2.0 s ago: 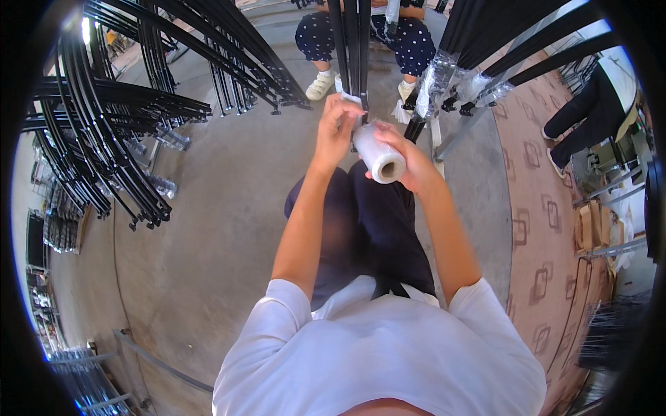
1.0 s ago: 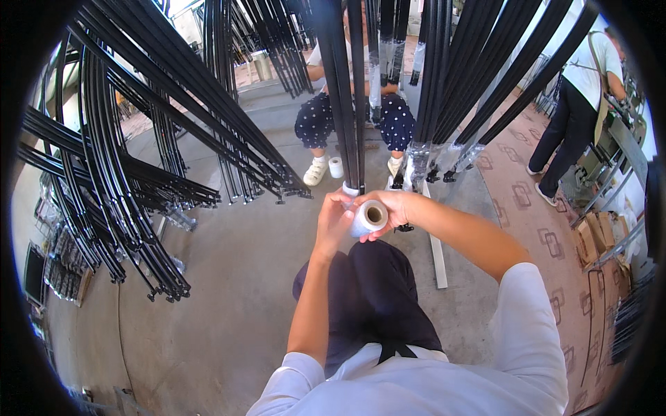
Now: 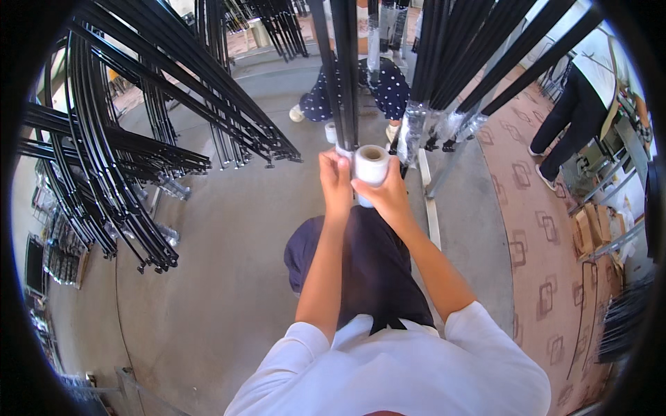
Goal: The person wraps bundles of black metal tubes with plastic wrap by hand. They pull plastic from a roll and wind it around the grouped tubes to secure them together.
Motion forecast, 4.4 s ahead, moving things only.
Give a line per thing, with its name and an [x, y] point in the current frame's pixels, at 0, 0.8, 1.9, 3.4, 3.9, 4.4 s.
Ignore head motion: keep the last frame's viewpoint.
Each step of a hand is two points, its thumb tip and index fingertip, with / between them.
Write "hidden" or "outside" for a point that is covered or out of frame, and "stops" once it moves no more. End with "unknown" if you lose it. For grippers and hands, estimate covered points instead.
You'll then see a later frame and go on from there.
roll of clear plastic wrap: [371, 171] [381, 171] [365, 155] [341, 133] [306, 140] [288, 147]
bundle of black metal tubes: [339, 73] [346, 70] [330, 76] [314, 96] stops
left hand: [343, 167]/[341, 172] [340, 163]/[338, 165] [340, 161]/[337, 147] [330, 170]/[322, 159] [331, 168]/[320, 158] [324, 173]/[308, 164]
right hand: [355, 182]/[375, 162] [363, 185]/[376, 158] [357, 154]/[356, 136] [327, 147]/[336, 126] [321, 150]/[317, 119] [328, 129]/[295, 125]

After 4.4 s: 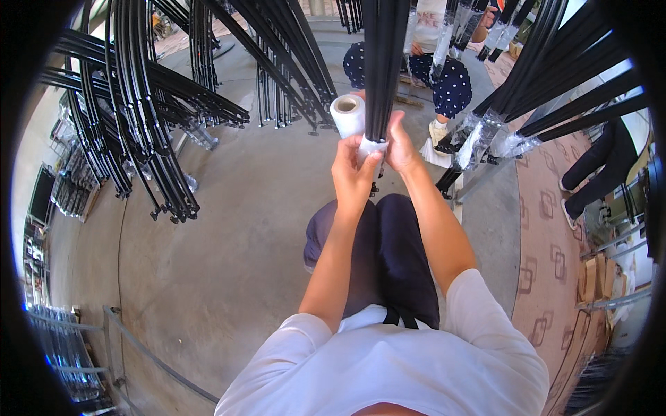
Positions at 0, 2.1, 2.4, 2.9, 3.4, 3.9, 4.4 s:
roll of clear plastic wrap: [350, 116] [411, 171] [421, 155] [427, 155] [423, 146] [424, 129] [403, 136]
bundle of black metal tubes: [383, 71] [393, 77] [407, 75] [420, 65] [392, 74] [389, 75] [389, 70]
left hand: [380, 153]/[364, 140] [414, 193]/[399, 153] [437, 174]/[406, 149] [429, 175]/[411, 143] [400, 150]/[390, 130] [382, 143]/[391, 135] [379, 151]/[374, 132]
right hand: [399, 110]/[359, 96] [366, 158]/[361, 153] [412, 152]/[389, 137] [432, 161]/[415, 131] [425, 137]/[419, 117] [407, 123]/[408, 101] [381, 131]/[370, 100]

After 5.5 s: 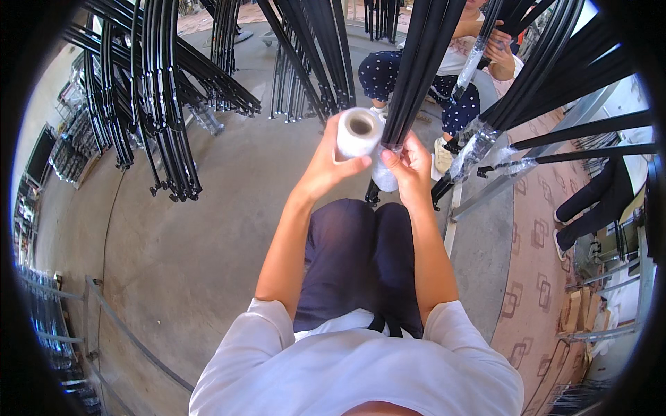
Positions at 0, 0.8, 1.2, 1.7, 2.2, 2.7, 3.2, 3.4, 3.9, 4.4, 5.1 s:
roll of clear plastic wrap: [358, 136] [343, 150] [343, 151] [419, 166] [414, 177] [462, 142] [377, 103] [340, 117] [347, 139] [331, 158] [432, 187]
bundle of black metal tubes: [417, 73] [430, 68] [434, 66] [430, 71] [415, 72] [397, 77] [366, 59] [351, 38] [379, 28] [405, 72] [429, 90]
left hand: [372, 159]/[356, 115] [364, 171]/[362, 131] [363, 173]/[365, 131] [437, 195]/[410, 149] [395, 155]/[378, 131] [392, 151]/[394, 137] [378, 156]/[351, 121] [377, 158]/[355, 108] [364, 166]/[347, 117] [363, 176]/[346, 135] [426, 213]/[431, 165]
right hand: [383, 148]/[385, 132] [386, 152]/[386, 132] [385, 152]/[386, 130] [423, 157]/[402, 138] [431, 164]/[414, 140] [442, 132]/[465, 114] [353, 125]/[378, 88] [344, 136]/[350, 83] [375, 160]/[377, 143] [388, 158]/[383, 136] [444, 204]/[437, 159]

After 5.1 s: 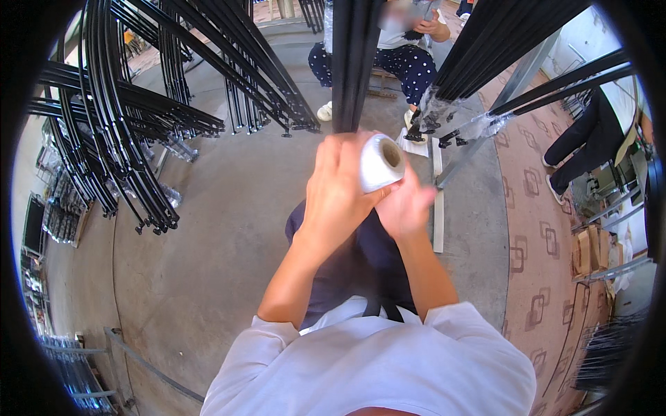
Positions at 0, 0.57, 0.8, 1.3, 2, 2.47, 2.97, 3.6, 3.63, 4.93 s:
roll of clear plastic wrap: [381, 162] [411, 179] [398, 150] [313, 151] [309, 204] [391, 225] [401, 222] [318, 173] [316, 176] [346, 252]
bundle of black metal tubes: [354, 68] [363, 76] [368, 83] [362, 74] [349, 85] [403, 95] [378, 103] [320, 52] [320, 52] [368, 141]
left hand: [384, 189]/[372, 141] [379, 158]/[375, 138] [372, 167]/[372, 149] [339, 163]/[324, 144] [338, 215]/[315, 185] [386, 239]/[384, 206] [386, 188]/[380, 164] [349, 189]/[322, 149] [350, 188]/[313, 146] [369, 256]/[338, 231]
right hand: [393, 176]/[380, 133] [424, 171]/[408, 154] [387, 146]/[386, 135] [326, 154]/[318, 139] [346, 198]/[345, 160] [396, 219]/[384, 195] [401, 238]/[403, 196] [336, 178]/[322, 160] [335, 179]/[321, 163] [356, 260]/[360, 230]

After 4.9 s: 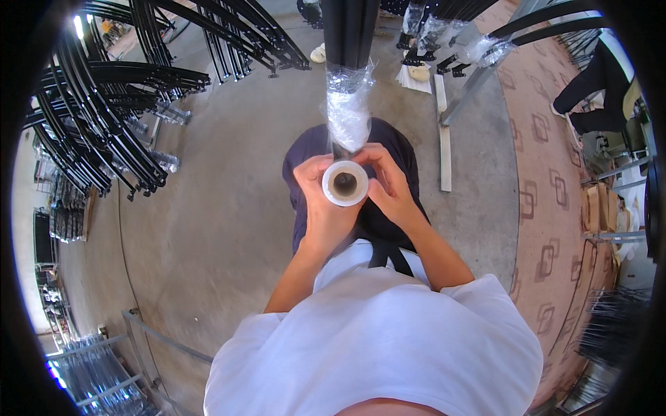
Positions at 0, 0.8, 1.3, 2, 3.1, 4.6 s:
roll of clear plastic wrap: [344, 184] [414, 145] [391, 136] [360, 215] [363, 222] [363, 222]
bundle of black metal tubes: [350, 42] [367, 30] [352, 26] [246, 35] outside hidden
left hand: [371, 187]/[333, 160] [388, 153]/[365, 120] [362, 137]/[334, 119] [296, 108]/[285, 113] [344, 76]/[329, 63] outside
right hand: [355, 192]/[358, 158] [402, 147]/[401, 126] [375, 131]/[380, 109] [358, 232]/[346, 198] [368, 189]/[358, 186] [561, 34]/[575, 30]

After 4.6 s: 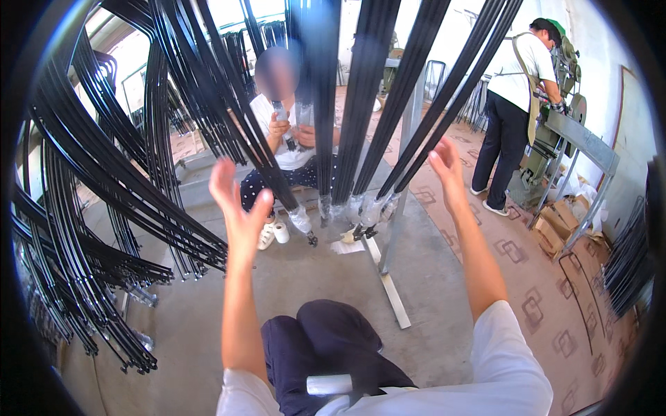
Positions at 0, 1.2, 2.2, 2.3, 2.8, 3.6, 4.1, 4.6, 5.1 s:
bundle of black metal tubes: [237, 116] [277, 151] [281, 176] [281, 174] [270, 166] [269, 84] [284, 167] [305, 159] [329, 133]
bunch of wrapped black tube bundles: [387, 99] [350, 150] [341, 155] [337, 153] [335, 150] [339, 57] [356, 149] [376, 135] [380, 138]
left hand: [269, 190]/[222, 162] [285, 130]/[288, 96] [304, 109]/[292, 84] [307, 111]/[296, 90] [276, 121]/[269, 111] [303, 142]/[271, 97] [302, 214]/[302, 192] [302, 206]/[299, 194] [306, 212]/[309, 204]
right hand: [429, 156]/[441, 137] [381, 147]/[367, 128] [360, 126]/[353, 111] [349, 129]/[344, 110] [353, 134]/[335, 123] [344, 125]/[330, 111] [348, 207]/[339, 191] [361, 219]/[358, 198] [370, 226]/[358, 201]

